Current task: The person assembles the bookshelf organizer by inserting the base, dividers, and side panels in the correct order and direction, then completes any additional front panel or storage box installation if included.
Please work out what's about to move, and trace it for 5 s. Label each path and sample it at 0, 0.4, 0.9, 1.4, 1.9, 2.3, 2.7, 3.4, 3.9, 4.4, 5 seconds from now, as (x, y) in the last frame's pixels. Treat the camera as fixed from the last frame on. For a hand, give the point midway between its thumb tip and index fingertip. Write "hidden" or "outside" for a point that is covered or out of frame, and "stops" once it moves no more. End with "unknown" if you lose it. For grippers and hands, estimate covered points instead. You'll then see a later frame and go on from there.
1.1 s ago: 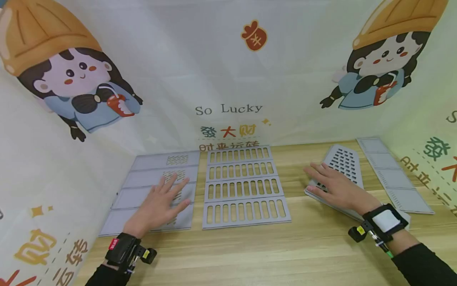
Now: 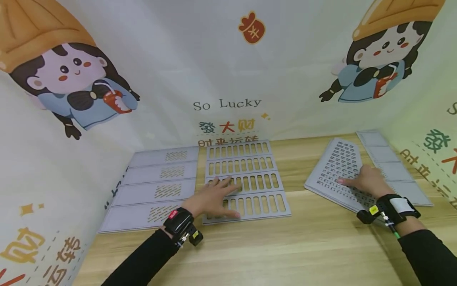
gray perforated L-shaped divider: (341, 176) (345, 165) (335, 142) (318, 133) (308, 129) (299, 127) (293, 125) (293, 125) (293, 123) (285, 123) (288, 124)
right hand: (335, 179) (341, 164) (329, 140) (314, 134) (305, 130) (298, 127) (294, 125) (293, 125) (291, 122) (286, 123) (312, 130)

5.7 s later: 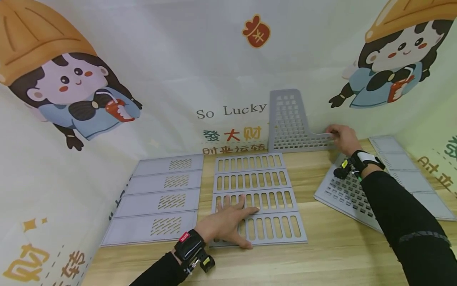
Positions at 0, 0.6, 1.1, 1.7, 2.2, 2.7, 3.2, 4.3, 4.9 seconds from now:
gray perforated L-shaped divider: (291, 129) (292, 129) (267, 130) (269, 131) (259, 130) (261, 130) (250, 131) (231, 130) (229, 129)
right hand: (316, 135) (323, 136) (303, 138) (306, 139) (296, 139) (298, 138) (289, 139) (273, 139) (281, 143)

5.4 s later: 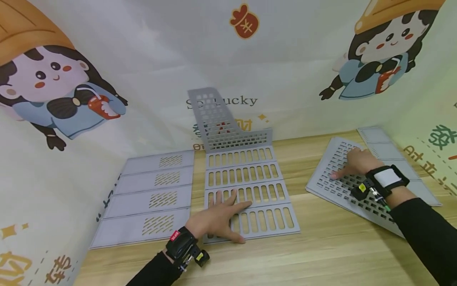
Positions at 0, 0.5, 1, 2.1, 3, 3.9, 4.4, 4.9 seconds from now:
gray perforated L-shaped divider: (338, 175) (341, 175) hidden (298, 132) (244, 138) (225, 139) (221, 138) (220, 138)
right hand: (331, 168) (338, 177) unknown

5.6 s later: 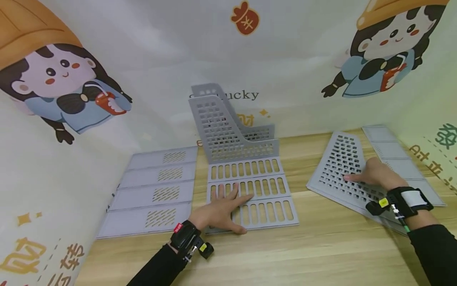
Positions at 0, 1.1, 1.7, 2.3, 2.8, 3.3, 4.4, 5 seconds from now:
gray perforated L-shaped divider: (340, 171) (305, 142) (279, 147) (221, 151) (220, 153) (209, 122) stops
gray perforated L-shaped divider: hidden (336, 171) (336, 171) (336, 171) (336, 171) (339, 176) (313, 158) (312, 163)
left hand: (242, 207) (245, 212) (244, 216) (242, 220) stops
right hand: (341, 175) (302, 146) (280, 154) (230, 157) (233, 155) (340, 186) (312, 164) (311, 171)

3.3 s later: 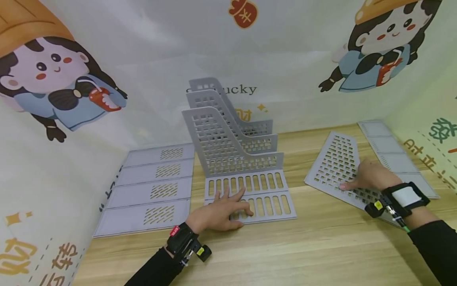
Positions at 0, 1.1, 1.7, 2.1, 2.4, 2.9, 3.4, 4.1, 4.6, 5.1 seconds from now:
gray perforated L-shaped divider: (337, 171) (313, 153) (311, 158) (259, 166) (226, 168) (217, 168) stops
gray perforated L-shaped divider: hidden (339, 169) (339, 169) (339, 169) (339, 169) (339, 169) (337, 170) (347, 138) (325, 172) (323, 176)
right hand: (336, 180) (310, 159) (309, 166) (273, 177) (244, 180) (241, 179) (336, 178) (341, 155) (324, 179) (324, 184)

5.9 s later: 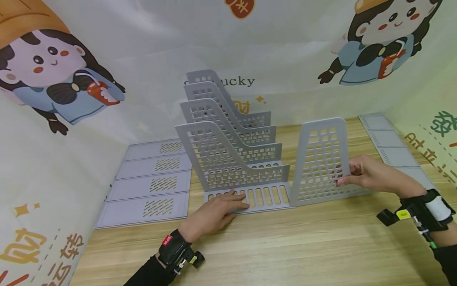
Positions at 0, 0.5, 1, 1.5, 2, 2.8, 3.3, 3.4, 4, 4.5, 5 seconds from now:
gray slotted base panel: (255, 197) (255, 197) (255, 197) (255, 197) (255, 197) (255, 197) (255, 197) (255, 197) (269, 171) (325, 145) (334, 116)
gray perforated L-shaped divider: (203, 76) (203, 76) (203, 76) (203, 76) (203, 76) (203, 76) (203, 76) (203, 76) (206, 81) (246, 104) (273, 112)
gray perforated L-shaped divider: (204, 91) (204, 91) (204, 91) (204, 91) (204, 91) (204, 91) (204, 91) (204, 91) (208, 100) (246, 122) (276, 132)
gray perforated L-shaped divider: (205, 110) (205, 110) (205, 110) (205, 110) (205, 110) (205, 110) (205, 110) (205, 110) (205, 124) (246, 145) (279, 154)
gray perforated L-shaped divider: (216, 161) (216, 161) (216, 161) (216, 161) (216, 161) (216, 161) (216, 161) (216, 161) (202, 148) (244, 169) (286, 178)
gray perforated L-shaped divider: (322, 168) (323, 170) (312, 173) (265, 181) (251, 182) (215, 187) (214, 190) (214, 192) (216, 197) (242, 202) (311, 201)
left hand: (236, 206) (236, 206) (237, 206) (228, 203) (205, 197) (210, 201) (204, 187) (200, 181) (190, 178) (181, 184) (220, 209)
right hand: (323, 178) (324, 179) (317, 186) (280, 192) (284, 193) (251, 199) unknown

